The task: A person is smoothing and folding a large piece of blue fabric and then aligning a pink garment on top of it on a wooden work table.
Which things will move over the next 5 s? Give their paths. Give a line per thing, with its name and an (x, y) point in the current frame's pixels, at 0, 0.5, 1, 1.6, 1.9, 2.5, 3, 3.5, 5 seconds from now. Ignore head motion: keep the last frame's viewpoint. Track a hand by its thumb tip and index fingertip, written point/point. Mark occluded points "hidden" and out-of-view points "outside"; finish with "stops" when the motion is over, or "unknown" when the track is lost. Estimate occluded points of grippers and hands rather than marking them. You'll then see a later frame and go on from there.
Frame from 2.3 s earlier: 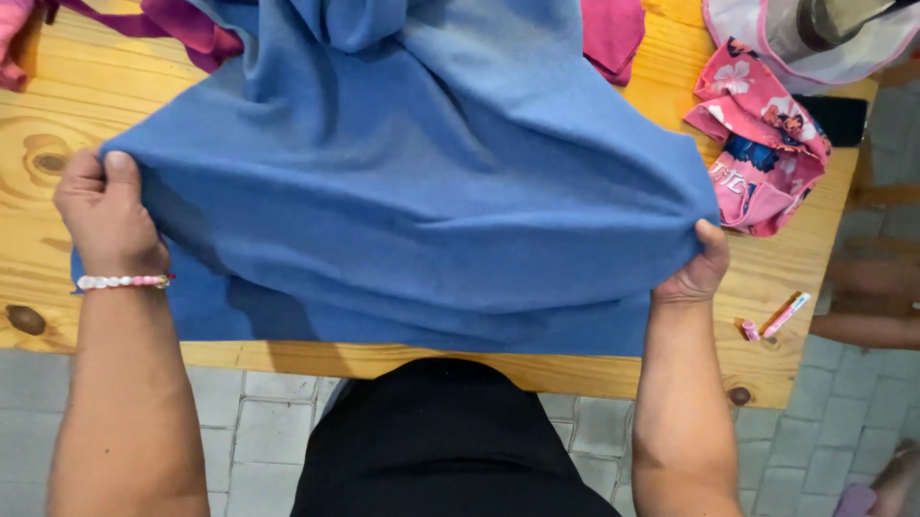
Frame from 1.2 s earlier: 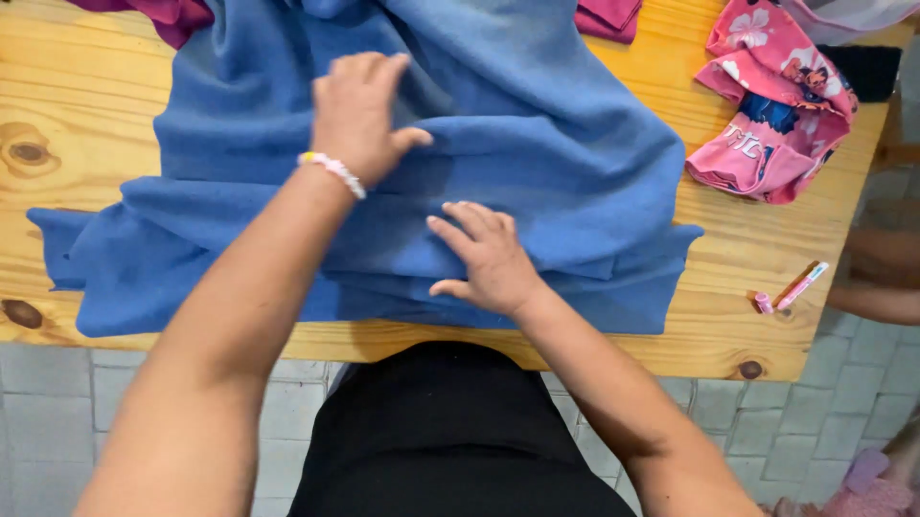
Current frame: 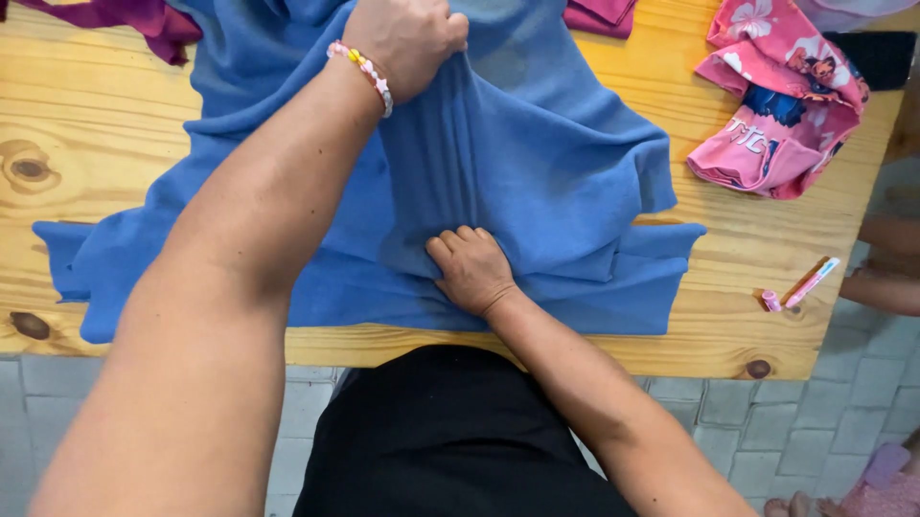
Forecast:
large blue fabric: (410, 180) (399, 168) (397, 162) (377, 184) (381, 177) (373, 143) (374, 225) (344, 224) (394, 220)
left hand: (457, 40)/(442, 50) (306, 87)/(248, 37) (168, 154)/(172, 163) (132, 286)/(125, 269) (190, 153)/(158, 170) (140, 52)/(145, 52) (158, 337)/(171, 319) outside (128, 291)/(97, 287)
right hand: (442, 267)/(439, 252) (486, 245)/(506, 187) (643, 153)/(655, 143) (647, 253)/(657, 242) (564, 126)/(600, 106) (566, 11)/(566, 1) (638, 287)/(626, 268) (731, 178)/(722, 182) (651, 299)/(662, 299)

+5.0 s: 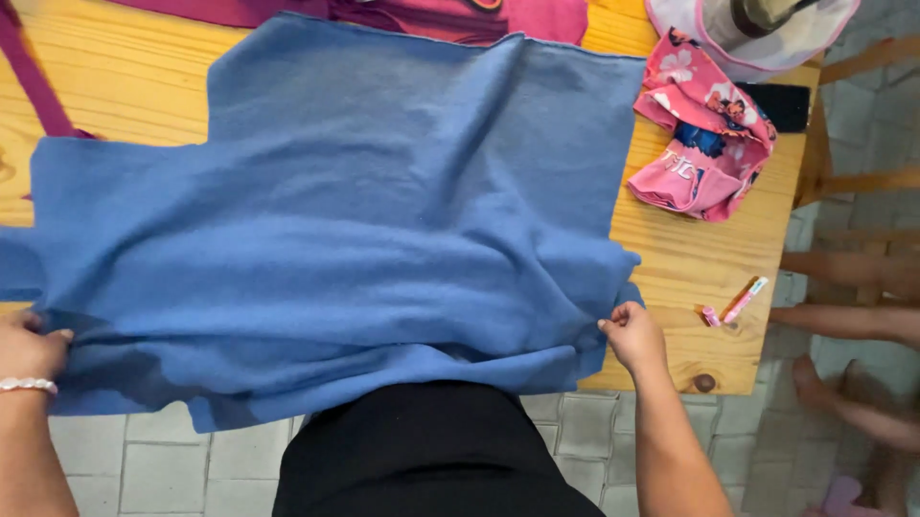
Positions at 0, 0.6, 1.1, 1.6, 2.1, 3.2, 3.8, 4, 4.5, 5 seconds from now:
large blue fabric: (359, 237) (370, 226) (386, 212) (383, 207) (370, 221) (417, 219) (352, 180) (323, 210) (365, 219) (333, 259)
left hand: (74, 301)/(39, 296) (257, 93)/(216, 80) (202, 20)/(202, 28) outside/(180, 38) (223, 66)/(203, 69) (597, 77)/(605, 63) (580, 138)/(588, 128) (574, 225)/(591, 187) (237, 55)/(228, 56) (204, 304)/(231, 289)
right hand: (604, 318)/(614, 318) (587, 132)/(595, 144) (661, 56)/(664, 51) (697, 92)/(680, 111) (658, 121)/(655, 147) (578, 214)/(574, 221) (557, 209)/(614, 168) (588, 208)/(595, 185) (685, 200)/(671, 178) (617, 315)/(609, 312)

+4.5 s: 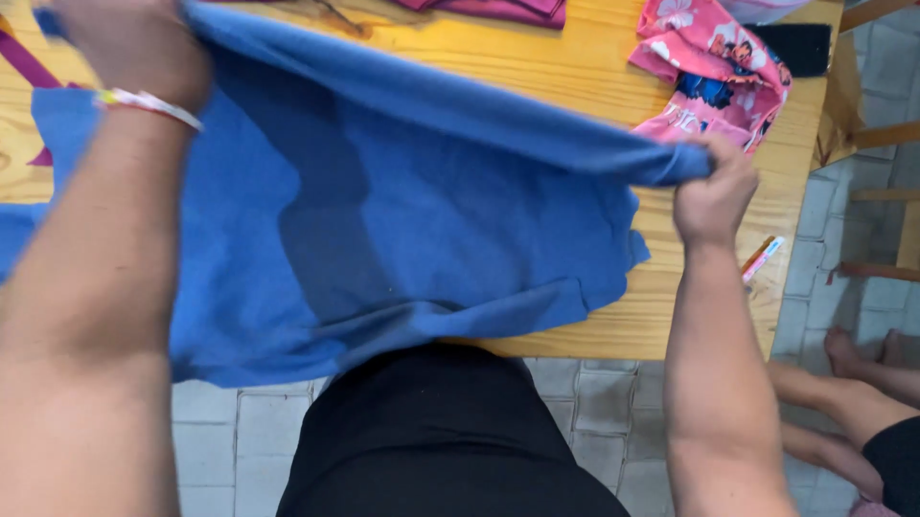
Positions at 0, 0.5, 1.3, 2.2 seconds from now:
large blue fabric: (352, 201) (327, 244) (348, 248) (343, 255)
left hand: (214, 38)/(204, 40) (205, 293)/(230, 277) (302, 217)/(320, 189) (161, 248)/(113, 213)
right hand: (692, 166)/(675, 143) (624, 292)/(615, 288) (565, 264)/(563, 246) (537, 256)/(571, 197)

